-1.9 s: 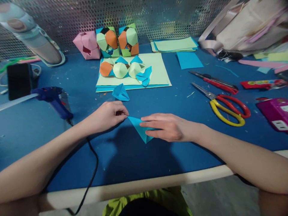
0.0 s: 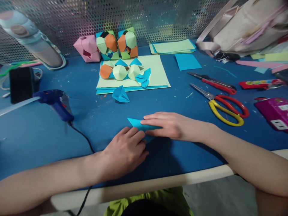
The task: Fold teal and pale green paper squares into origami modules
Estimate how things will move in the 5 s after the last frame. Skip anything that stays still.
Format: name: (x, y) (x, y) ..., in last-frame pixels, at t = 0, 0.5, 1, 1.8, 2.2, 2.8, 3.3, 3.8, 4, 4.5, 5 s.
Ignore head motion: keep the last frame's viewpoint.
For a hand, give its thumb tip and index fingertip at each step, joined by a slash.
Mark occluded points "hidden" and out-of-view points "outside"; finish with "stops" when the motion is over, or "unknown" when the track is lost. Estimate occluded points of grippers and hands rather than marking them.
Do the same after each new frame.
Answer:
teal paper square: (145, 128) (148, 128) (148, 127) (147, 127) (147, 128) (148, 129) (148, 121) (148, 120) (147, 120) (144, 121) (142, 122)
left hand: (147, 151)/(142, 149) (149, 153)/(144, 146) (148, 153)/(144, 147) (149, 154)/(144, 143) (146, 154)/(135, 135) (135, 130)/(134, 120) (140, 119)/(134, 99) (141, 127)/(146, 111) (138, 127)/(144, 116) (142, 123)/(143, 111) (140, 118)/(140, 107)
right hand: (151, 133)/(140, 125) (159, 140)/(146, 120) (152, 165)/(152, 129) (148, 149)/(148, 133) (150, 145)/(152, 128) (150, 139)/(148, 118) (159, 111)/(169, 123) (154, 118)/(153, 115) (153, 117)/(153, 115) (153, 116)/(152, 113) (151, 119)/(155, 121)

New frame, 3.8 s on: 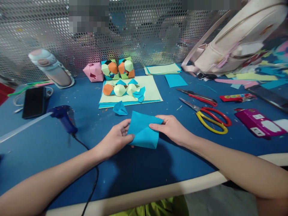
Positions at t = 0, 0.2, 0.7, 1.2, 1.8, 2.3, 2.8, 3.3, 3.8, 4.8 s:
teal paper square: (144, 130) (144, 130) (141, 131) (139, 132) (140, 134) (141, 136) (141, 135) (142, 136) (145, 141) (145, 139)
left hand: (138, 136)/(142, 122) (136, 136)/(141, 126) (139, 132)/(140, 122) (137, 128)/(137, 119) (137, 129)/(138, 120) (137, 126)/(139, 118) (135, 125)/(138, 119) (136, 126)/(139, 118) (139, 130)/(142, 126) (144, 132)/(141, 131)
right hand: (149, 128)/(148, 126) (148, 128)/(148, 126) (148, 126)/(147, 124) (146, 128)/(150, 131) (148, 126)/(152, 130) (150, 124)/(152, 129) (150, 123)/(150, 123) (149, 124)/(153, 126) (151, 124)/(153, 126) (150, 127)/(148, 127)

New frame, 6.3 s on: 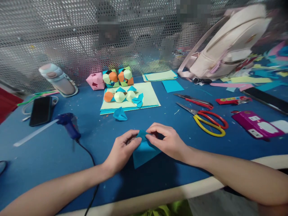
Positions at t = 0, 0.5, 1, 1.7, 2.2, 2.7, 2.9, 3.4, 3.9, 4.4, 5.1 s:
left hand: (142, 138)/(144, 137) (143, 137)/(142, 139) (143, 138)/(141, 140) (142, 141)/(141, 142) (141, 141)/(140, 141) (139, 142)/(142, 142) (137, 144)/(142, 143) (143, 146)/(140, 143) (140, 143)/(139, 142) (140, 144)/(142, 141) (141, 141)/(142, 144)
right hand: (148, 135)/(147, 138) (147, 136)/(147, 139) (146, 138)/(148, 141) (147, 140)/(145, 141) (147, 141)/(144, 139) (149, 141)/(146, 144) (149, 142)/(146, 147) (149, 146)/(144, 149) (145, 144)/(144, 145) (146, 143)/(143, 146) (145, 140)/(143, 142)

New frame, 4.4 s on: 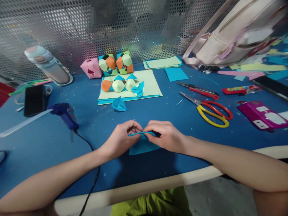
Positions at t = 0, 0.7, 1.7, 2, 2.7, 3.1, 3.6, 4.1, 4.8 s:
teal paper square: (142, 143) (142, 140) (143, 141) (143, 145) (142, 136) (139, 130) (132, 132) (121, 124) (122, 119)
left hand: (140, 135)/(142, 132) (140, 132)/(142, 135) (143, 133)/(143, 136) (143, 138)/(141, 140) (139, 133)/(134, 134) (134, 127)/(131, 128) (131, 129)/(129, 126) (120, 123)/(117, 120) (119, 116)/(115, 117)
right hand: (146, 134)/(143, 136) (145, 131)/(143, 132) (147, 132)/(143, 135) (146, 136)/(143, 138) (150, 118)/(147, 125) (150, 116)/(145, 121) (132, 124)/(133, 126) (120, 118)/(122, 117) (125, 120)/(128, 118)

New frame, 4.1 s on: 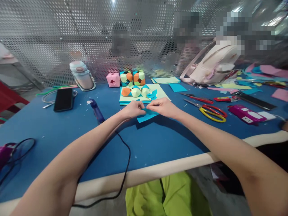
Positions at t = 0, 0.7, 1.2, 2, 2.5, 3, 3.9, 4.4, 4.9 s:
teal paper square: (147, 115) (147, 111) (149, 108) (151, 113) stops
left hand: (145, 115)/(144, 112) (144, 110)/(141, 110) (144, 111)/(141, 110) (149, 111)/(146, 110) (150, 113)/(148, 110) (148, 111)/(146, 110) stops
right hand: (148, 108)/(147, 109) (149, 112)/(152, 110) (152, 109)/(153, 109) (153, 108)/(149, 108) (155, 106)/(155, 109) (155, 110)/(148, 112) (152, 109)/(146, 106) (153, 112)/(144, 106) (150, 110)/(147, 107)

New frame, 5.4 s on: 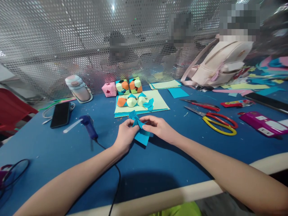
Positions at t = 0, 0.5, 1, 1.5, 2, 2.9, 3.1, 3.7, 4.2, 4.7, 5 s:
right hand: (142, 128)/(138, 122) (146, 125)/(146, 128) (147, 127)/(141, 127) (146, 123)/(145, 125) (151, 114)/(142, 121) (143, 122)/(140, 125) (142, 127)/(139, 126) (143, 127)/(142, 127) (144, 124)/(137, 125) stops

